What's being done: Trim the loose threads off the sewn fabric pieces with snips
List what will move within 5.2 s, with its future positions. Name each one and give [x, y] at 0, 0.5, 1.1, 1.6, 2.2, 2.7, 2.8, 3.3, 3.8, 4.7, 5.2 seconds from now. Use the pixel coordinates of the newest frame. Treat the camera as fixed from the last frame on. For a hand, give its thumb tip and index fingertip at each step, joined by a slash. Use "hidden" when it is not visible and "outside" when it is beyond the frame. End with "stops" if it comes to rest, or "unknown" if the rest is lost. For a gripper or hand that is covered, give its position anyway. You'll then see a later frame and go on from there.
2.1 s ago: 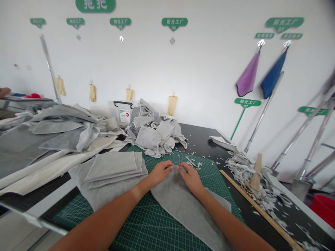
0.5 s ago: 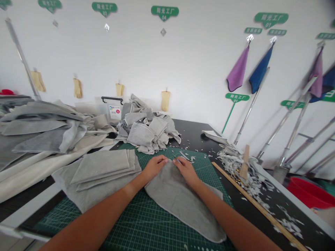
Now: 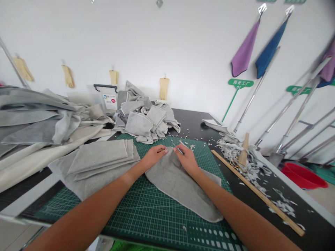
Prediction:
gray hemmed fabric piece: [181, 183] [180, 184] [180, 185] [180, 185] [180, 186] [180, 186] [180, 185] [180, 185] [180, 185] [172, 179] [181, 182]
blue-handled thread snips: [180, 151] [178, 151] [176, 152] [176, 153] [175, 154] [175, 154] [175, 153] [175, 154] [175, 152] [192, 161] [208, 166]
left hand: [168, 151]/[169, 152] [166, 149]/[169, 152] [167, 149]/[170, 150] [167, 151]/[170, 153] [167, 151]/[169, 156] [167, 152]/[169, 157] [167, 152]/[169, 156] [167, 152]/[169, 157] [168, 152]/[169, 156] [144, 149]/[147, 148] [162, 159]/[164, 160]
right hand: [176, 149]/[175, 152] [172, 150]/[173, 152] [171, 151]/[172, 154] [171, 152]/[172, 156] [171, 153]/[173, 157] [170, 152]/[173, 157] [170, 153]/[173, 157] [170, 152]/[173, 157] [172, 150]/[174, 157] [189, 164]/[193, 167] [205, 171]/[209, 174]

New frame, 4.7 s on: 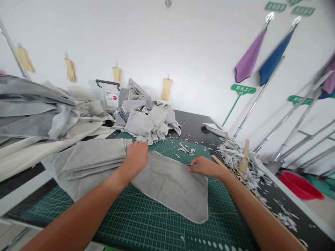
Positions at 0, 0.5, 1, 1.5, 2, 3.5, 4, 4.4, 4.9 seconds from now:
gray hemmed fabric piece: [171, 183] [181, 187] [175, 184] [174, 185] [172, 185] stops
blue-handled thread snips: [193, 165] [210, 172] [206, 161] [204, 162] [200, 163] [195, 164] hidden hidden hidden
left hand: [144, 150]/[147, 149] [162, 162]/[164, 162] [195, 164]/[197, 159] [192, 164]/[191, 163] [190, 162]/[190, 163] [188, 158]/[189, 160] stops
right hand: [190, 169]/[193, 172] [206, 177]/[210, 180] [201, 164]/[201, 166] [197, 163]/[196, 165] [194, 163]/[193, 165] [194, 159]/[198, 170] stops

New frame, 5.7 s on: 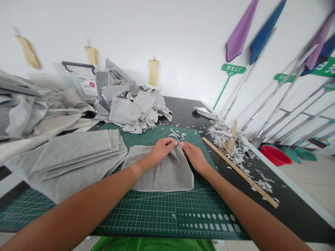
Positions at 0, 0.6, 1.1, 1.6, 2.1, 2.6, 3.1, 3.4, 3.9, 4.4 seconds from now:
gray hemmed fabric piece: [160, 169] [160, 169] [160, 169] [160, 169] [160, 169] [160, 169] [160, 157] [162, 137] [173, 162] [171, 181]
blue-handled thread snips: hidden hidden hidden hidden hidden [184, 146] [189, 144] [214, 125] [228, 108] [185, 141]
left hand: [178, 142]/[179, 146] [177, 142]/[178, 145] [177, 143]/[178, 146] [178, 142]/[179, 146] [178, 143]/[179, 146] [176, 140]/[178, 144] [165, 122]/[168, 124] [160, 97]/[164, 104] [145, 94]/[146, 104] [178, 148]/[177, 140]
right hand: [183, 144]/[185, 153] [181, 144]/[185, 153] [182, 145]/[186, 153] [182, 144]/[186, 153] [182, 144]/[186, 154] [179, 148]/[181, 151] [185, 147]/[188, 151] [202, 125]/[208, 133] [221, 113]/[238, 134] [183, 144]/[185, 150]

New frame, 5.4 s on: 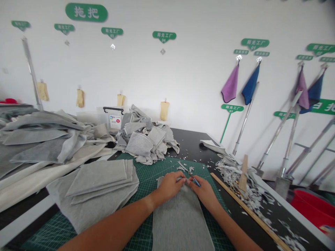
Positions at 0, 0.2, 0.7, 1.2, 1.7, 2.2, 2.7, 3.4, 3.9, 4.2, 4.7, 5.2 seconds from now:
gray hemmed fabric piece: [179, 220] [179, 219] [181, 223] [181, 227] [182, 227] [181, 228] stops

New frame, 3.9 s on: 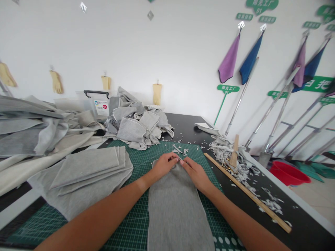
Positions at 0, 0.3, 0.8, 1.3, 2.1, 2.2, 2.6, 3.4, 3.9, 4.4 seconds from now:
gray hemmed fabric piece: [176, 206] [176, 206] [176, 206] [176, 206] [176, 201] [175, 197] [172, 161] [161, 137] [165, 138] [167, 134]
blue-handled thread snips: hidden hidden hidden hidden [184, 163] [186, 164] [195, 158] [224, 137] [232, 129] [236, 125]
left hand: [179, 159]/[180, 160] [179, 160]/[180, 160] [179, 159]/[180, 160] [179, 159]/[180, 160] [176, 153]/[177, 155] [172, 148]/[174, 150] [157, 123]/[159, 125] [127, 100]/[130, 103] [122, 103]/[126, 104] [115, 100]/[120, 103]
right hand: [183, 161]/[185, 168] [183, 161]/[186, 169] [183, 162]/[185, 169] [183, 161]/[186, 169] [180, 164]/[182, 167] [180, 165]/[183, 170] [188, 160]/[193, 166] [215, 138]/[218, 147] [223, 132]/[231, 144] [226, 125]/[234, 139]

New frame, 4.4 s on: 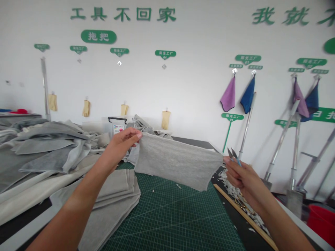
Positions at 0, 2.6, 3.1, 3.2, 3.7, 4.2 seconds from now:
blue-handled thread snips: [235, 158] hidden [203, 175] [202, 176] [200, 179] hidden
bunch of gray fabric pieces: [113, 185] [113, 185] [109, 176] [108, 166] [157, 192] [174, 208]
left hand: [142, 135]/[143, 136] [109, 202]/[118, 180] [108, 166]/[110, 162] [104, 153]/[106, 149] [155, 153]/[158, 156] [177, 178]/[179, 178]

